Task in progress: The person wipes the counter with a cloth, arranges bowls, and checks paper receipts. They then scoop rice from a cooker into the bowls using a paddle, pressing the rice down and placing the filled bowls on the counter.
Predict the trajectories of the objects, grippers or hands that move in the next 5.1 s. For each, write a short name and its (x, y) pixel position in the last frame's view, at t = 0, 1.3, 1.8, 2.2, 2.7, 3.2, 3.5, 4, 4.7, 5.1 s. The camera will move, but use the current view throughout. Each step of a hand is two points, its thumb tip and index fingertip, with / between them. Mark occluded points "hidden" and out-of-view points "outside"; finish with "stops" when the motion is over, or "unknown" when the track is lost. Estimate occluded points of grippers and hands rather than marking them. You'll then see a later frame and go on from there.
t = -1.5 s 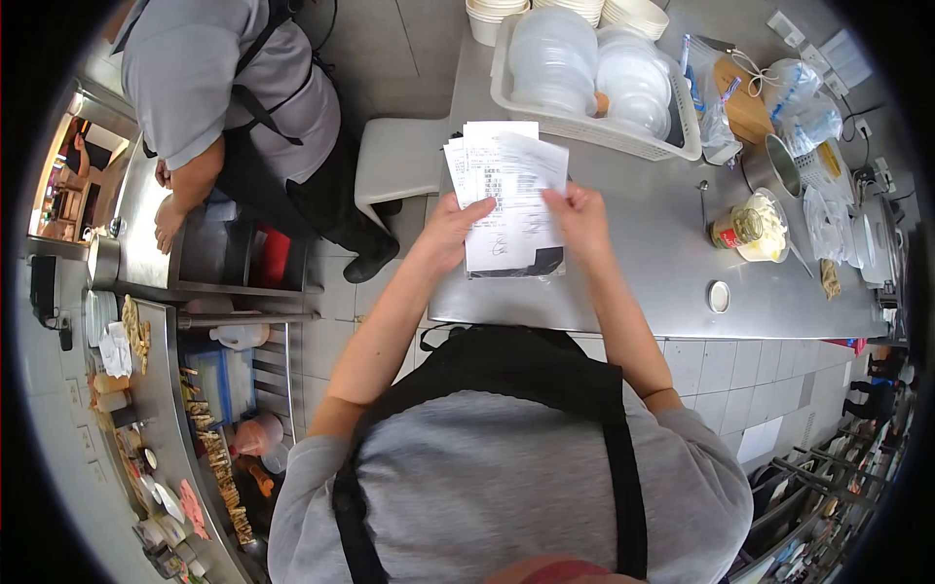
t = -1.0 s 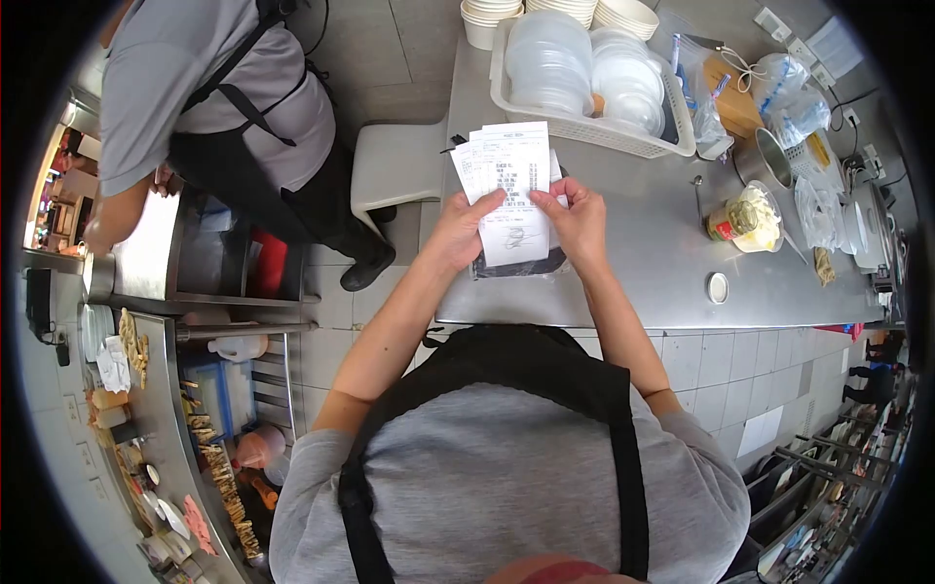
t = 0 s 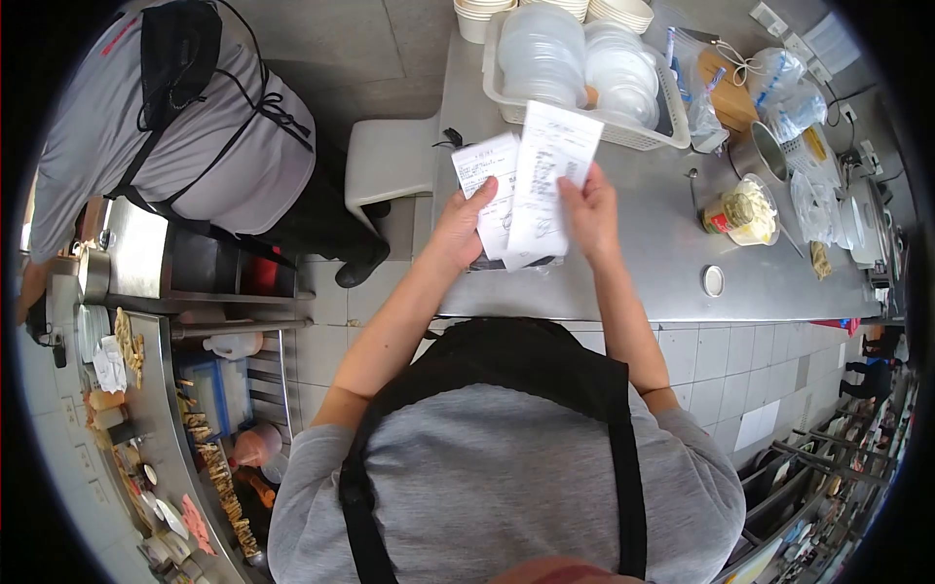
stack of white paper receipts: (526, 187) (462, 187) (285, 354) (206, 446) (160, 424) (136, 414) (130, 417) (126, 418) (122, 417) (119, 415)
wooden clothespin: hidden hidden hidden hidden (119, 383) (129, 374) (108, 398) (98, 405) (105, 406) (110, 406)
left hand: (493, 177)/(502, 173) (453, 188)/(467, 168) (262, 354)/(227, 312) (191, 451)/(173, 435) (164, 426)/(158, 415) (136, 417)/(133, 412) (130, 419)/(127, 414) (127, 418)/(125, 414) stops
right hand: (565, 179)/(573, 159) (501, 199)/(510, 150) (311, 326)/(302, 324) (224, 417)/(230, 418) (164, 399)/(170, 397) (144, 357)/(136, 355) (118, 379)/(115, 375) (106, 385)/(105, 383) (113, 389)/(114, 386) (115, 387)/(117, 386)

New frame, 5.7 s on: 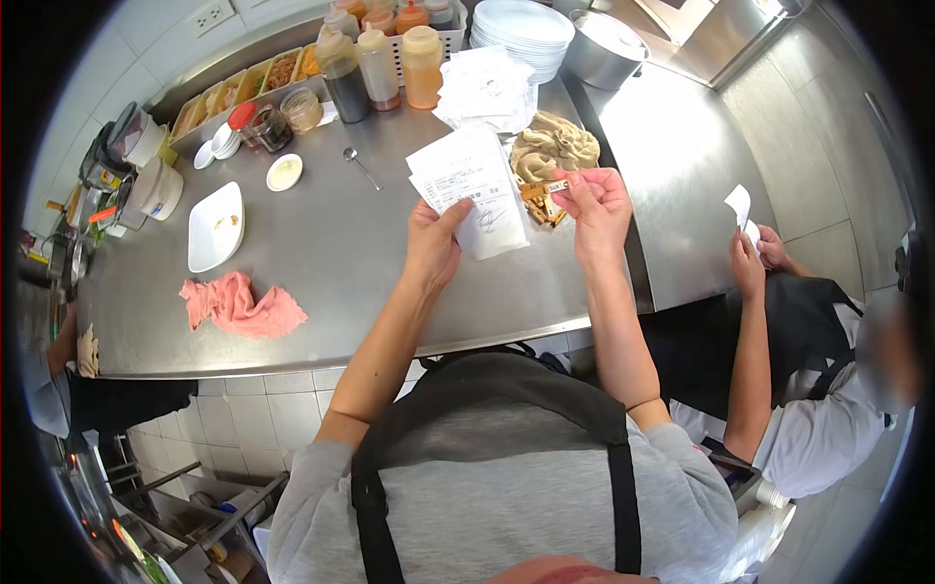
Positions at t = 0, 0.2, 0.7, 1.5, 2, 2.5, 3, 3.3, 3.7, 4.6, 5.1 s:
stack of white paper receipts: (470, 190) (474, 187) (551, 166) (685, 73) (635, 40) (634, 35) (634, 35) (634, 35) (634, 35) hidden hidden
wooden clothespin: (545, 188) (547, 195) (621, 179) (703, 79) (646, 43) hidden hidden hidden hidden hidden hidden
small white order slip: (759, 218) (759, 218) (759, 218) hidden hidden hidden hidden hidden hidden (708, 257) (619, 231)
small white order slip: (731, 212) (731, 212) (731, 212) (731, 212) (731, 212) (731, 212) (731, 212) (731, 212) (731, 212) (731, 212) (668, 251)
left hand: (468, 202)/(461, 181) (474, 205)/(465, 182) (552, 177)/(546, 158) (514, 270)/(502, 244) (530, 272)/(499, 240) (536, 272)/(500, 240) (601, 294)/(623, 275) (600, 348)/(635, 341) (640, 345)/(677, 312) (697, 254)/(691, 263) (611, 216)/(610, 225)
right hand: (575, 173)/(577, 173) (567, 176)/(571, 179) (613, 166)/(615, 166) (682, 89)/(686, 88) (646, 53)/(647, 54) (656, 79)/(651, 77) (675, 156)/(665, 152) (673, 301)/(662, 299) (677, 400)/(672, 396) (685, 363)/(692, 354) (688, 253)/(688, 250)

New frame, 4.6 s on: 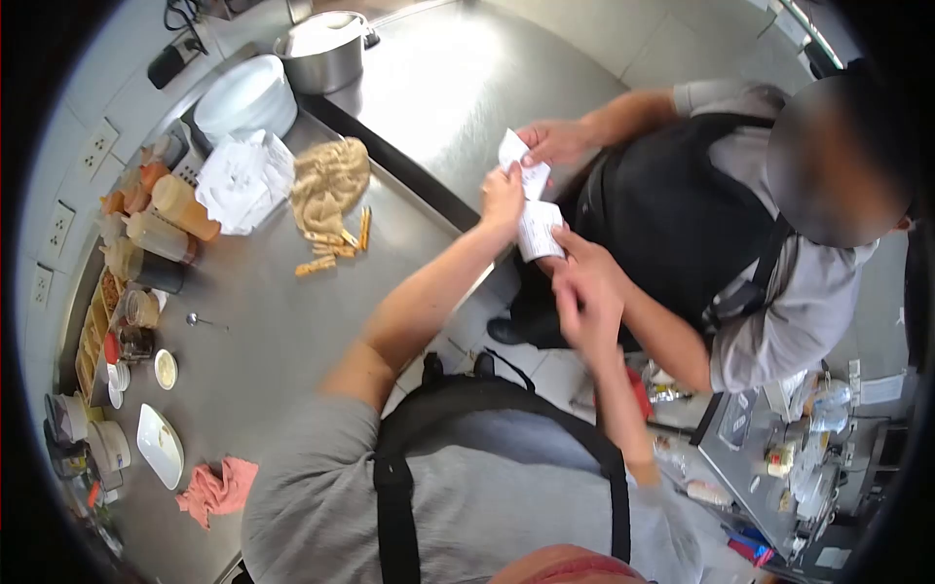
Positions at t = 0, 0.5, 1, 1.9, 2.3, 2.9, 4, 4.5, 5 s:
small white order slip: (522, 161) (390, 232) (457, 263) outside outside outside outside outside outside
small white order slip: (541, 231) (470, 195) (493, 266) (673, 579) outside hidden hidden hidden hidden
left hand: (513, 165)/(516, 176) (394, 207)/(403, 214) (426, 231)/(443, 227) (676, 573)/(670, 573) outside outside outside outside outside
right hand: (559, 286)/(560, 273) (477, 187)/(476, 183) (511, 272)/(511, 261) outside outside unknown

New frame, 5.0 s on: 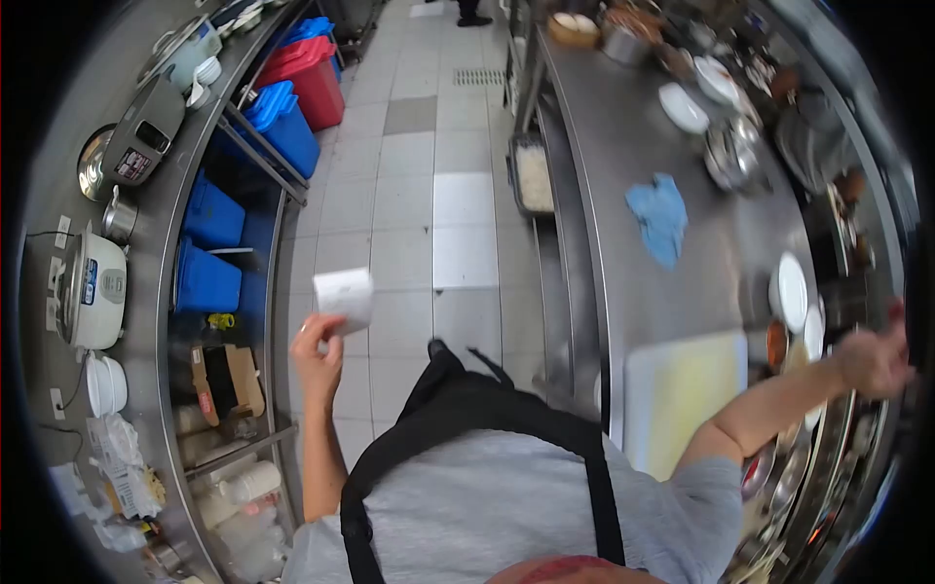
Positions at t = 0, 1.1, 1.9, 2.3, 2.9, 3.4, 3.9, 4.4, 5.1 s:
small white order slip: (343, 299) outside outside outside outside hidden hidden hidden hidden
left hand: (332, 337)/(340, 320) outside outside outside/(403, 0) outside outside outside outside (487, 35)/(486, 36)

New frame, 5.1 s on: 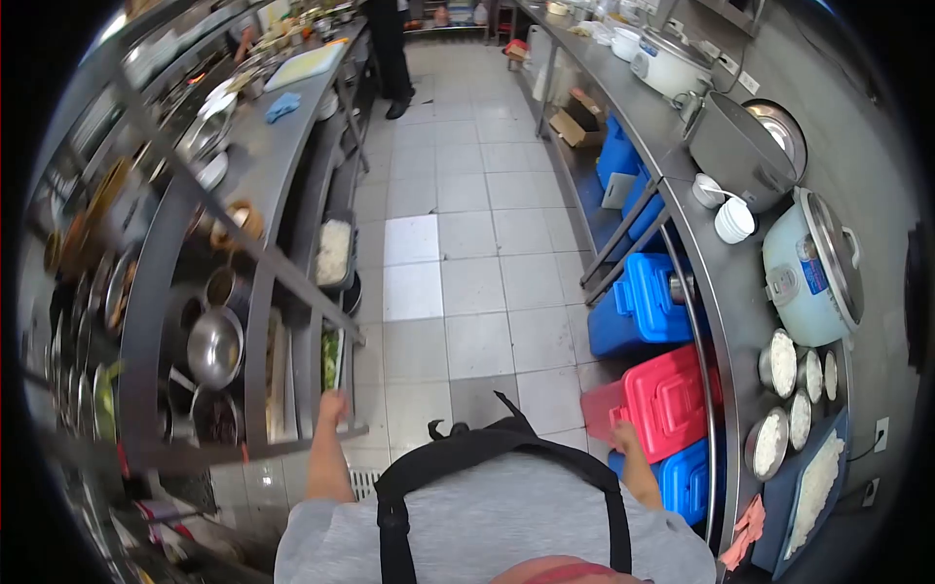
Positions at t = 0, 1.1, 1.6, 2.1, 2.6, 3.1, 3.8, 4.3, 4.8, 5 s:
white plastic rice paddle: (711, 190) (711, 190) (718, 186) (856, 243) (869, 259) (841, 204) (869, 249) (859, 296) (846, 292) (844, 298)
steel rice cooker lid with white handle: (833, 260) (833, 260) (833, 260) (833, 254) (842, 276) (816, 215) stops
small round metal bowl: (707, 191) (707, 191) (707, 191) (707, 191) (707, 191) (707, 191) (710, 196) (716, 159) (710, 140) (754, 155)
left hand: (342, 394)/(345, 399) (470, 136)/(467, 140) (670, 151)/(675, 156) (687, 169)/(687, 173) (684, 168)/(687, 170) (685, 168)/(688, 168) (699, 179)/(694, 180) (701, 144)/(697, 148) (696, 117)/(697, 127) (744, 131)/(746, 144)
right hand: (607, 428)/(607, 427) (638, 152)/(641, 158) (735, 193)/(737, 190) (855, 258)/(863, 267) (868, 279)/(873, 286) (845, 223)/(851, 226) (873, 257)/(877, 280) (867, 315)/(868, 307) (853, 297)/(852, 303) (850, 300)/(848, 306)

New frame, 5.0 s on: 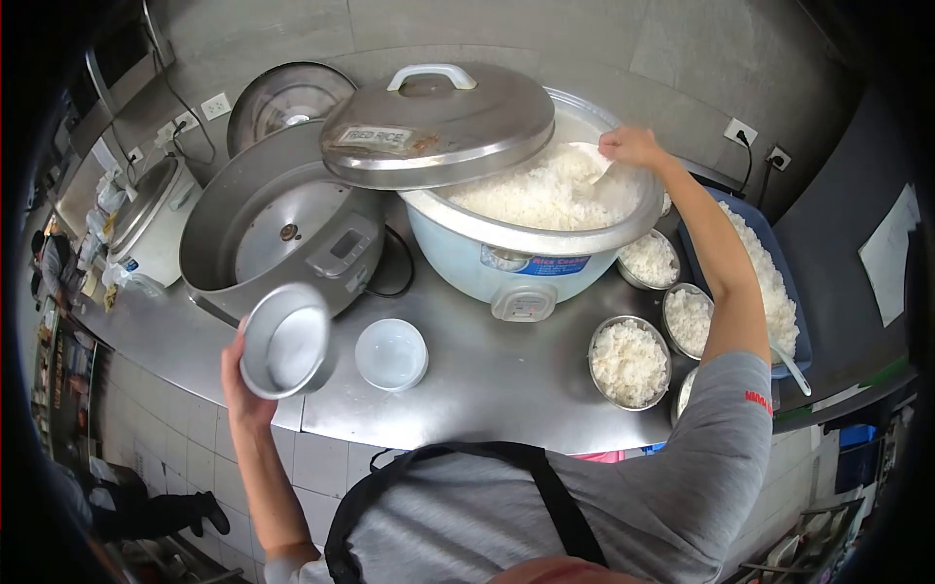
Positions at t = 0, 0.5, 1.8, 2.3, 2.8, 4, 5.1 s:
white plastic rice paddle: (593, 159) (605, 168) (591, 140) (605, 153) (631, 173) (622, 144) (584, 164)
small round metal bowl: (286, 340) (503, 195) (481, 194) (533, 186) (591, 167) (527, 175) (548, 177)
left hand: (234, 338)/(260, 314) (457, 154)/(465, 169) (423, 170)/(430, 174) (493, 154)/(488, 160) (568, 130)/(550, 139) (489, 152)/(482, 150) (509, 163)/(503, 145)
right hand: (605, 151)/(607, 157) (619, 150)/(622, 158) (609, 136)/(601, 133) (623, 143)/(631, 150) (667, 193)/(646, 168) (640, 142)/(639, 149) (643, 212)/(627, 178)

